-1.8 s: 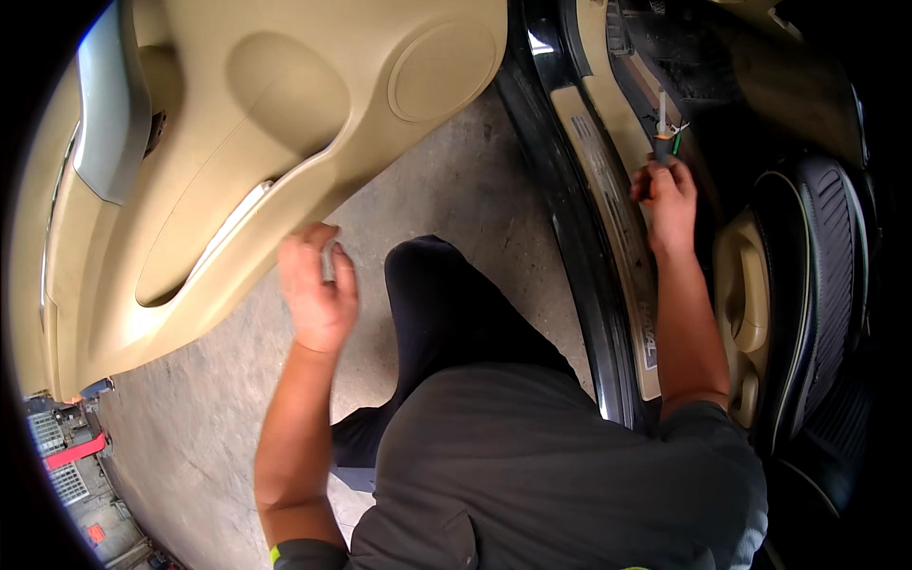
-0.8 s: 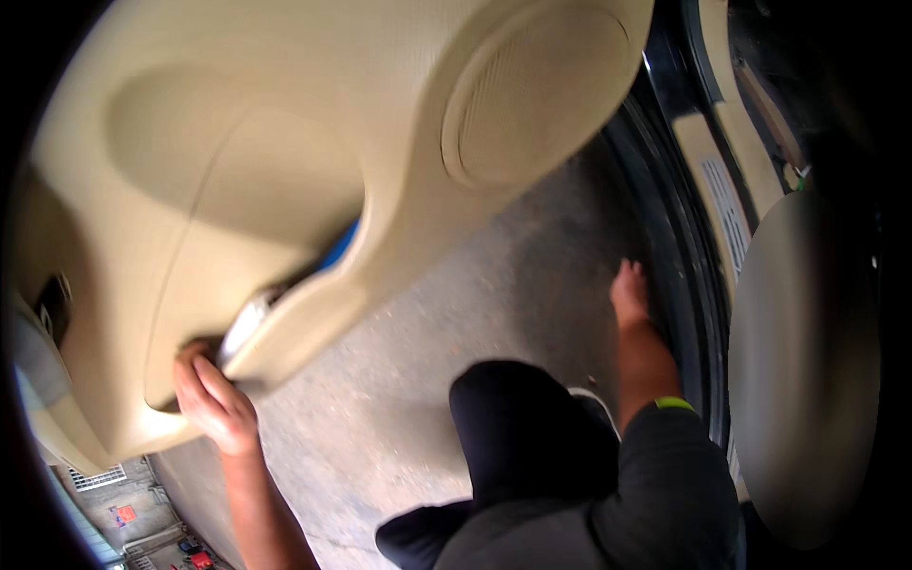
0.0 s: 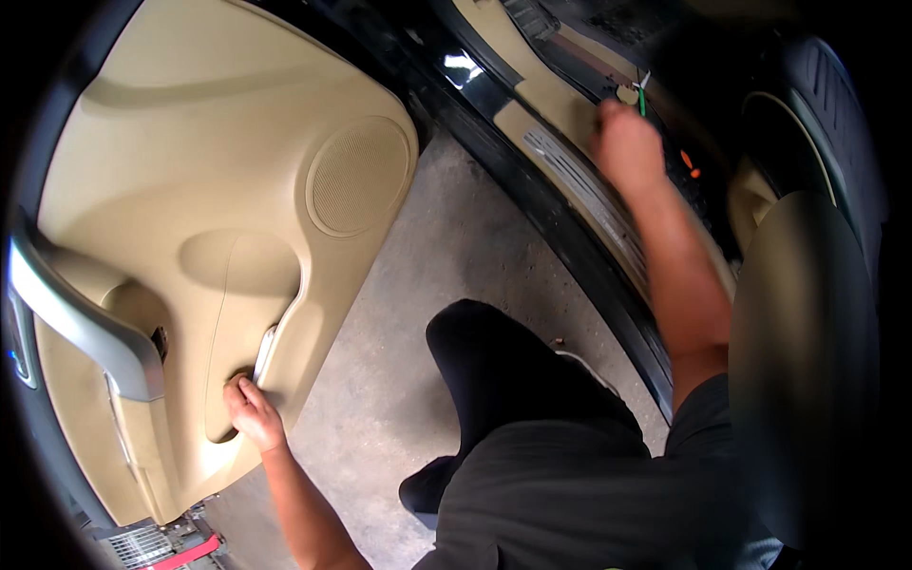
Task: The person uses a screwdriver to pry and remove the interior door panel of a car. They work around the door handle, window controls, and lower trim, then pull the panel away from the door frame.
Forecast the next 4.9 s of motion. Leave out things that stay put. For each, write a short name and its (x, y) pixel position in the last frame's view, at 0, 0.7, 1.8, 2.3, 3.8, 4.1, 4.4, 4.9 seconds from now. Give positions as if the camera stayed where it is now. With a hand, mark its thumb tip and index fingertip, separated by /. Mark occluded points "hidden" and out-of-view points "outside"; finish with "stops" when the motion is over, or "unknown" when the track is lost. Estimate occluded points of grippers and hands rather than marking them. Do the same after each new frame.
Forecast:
beige and black car door panel: (178, 271) (188, 305) (213, 267) (189, 293) (181, 304) (178, 297) (189, 329) (176, 317)
left hand: (242, 379)/(243, 376) (307, 376)/(301, 350) (349, 341)/(333, 336) (359, 288)/(331, 308) (214, 496)/(217, 469) (208, 509)/(205, 478) (220, 519)/(218, 495) (217, 517)/(216, 496)
right hand: (603, 134)/(605, 125) (387, 218)/(373, 232) (417, 199)/(400, 220) (434, 222)/(413, 210) (457, 50)/(428, 68) (463, 30)/(435, 46) (454, 44)/(429, 62) outside/(323, 6)

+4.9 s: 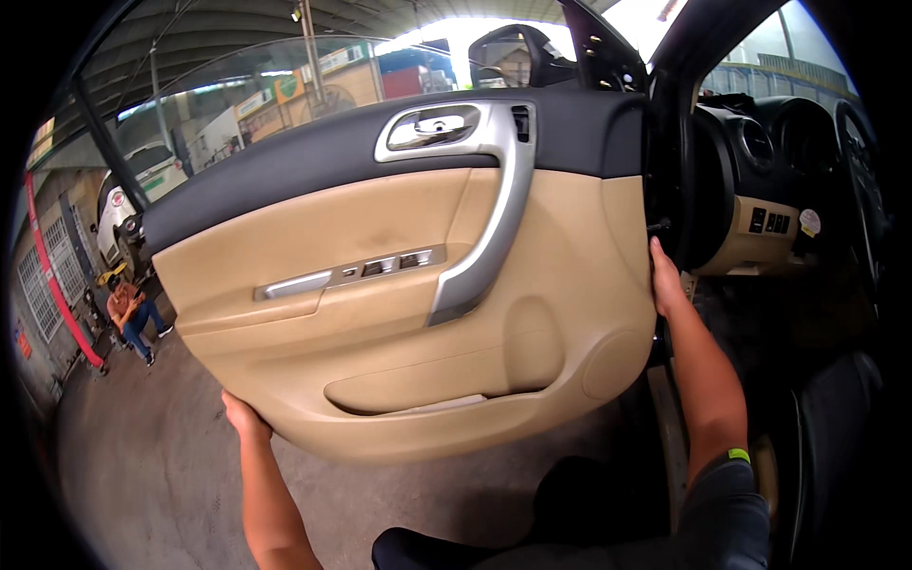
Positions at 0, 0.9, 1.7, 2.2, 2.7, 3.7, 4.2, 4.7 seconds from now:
beige and black car door panel: (428, 292) (423, 299) (429, 302) (432, 292) (428, 289) (423, 267) stops
right hand: (651, 242)/(632, 248) (648, 230)/(631, 242) (651, 231)/(636, 246) (651, 227)/(641, 250) (639, 236)/(630, 251) (840, 263)/(839, 271) (821, 246)/(825, 248) unknown

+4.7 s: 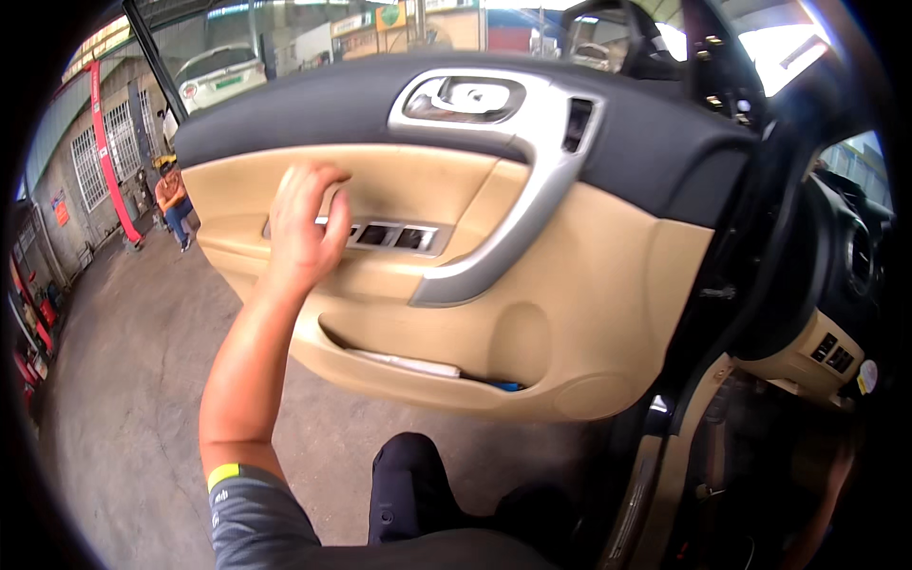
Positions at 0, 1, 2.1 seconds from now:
left hand: (358, 202)/(364, 185) (391, 253)/(418, 239) (408, 259)/(440, 250)

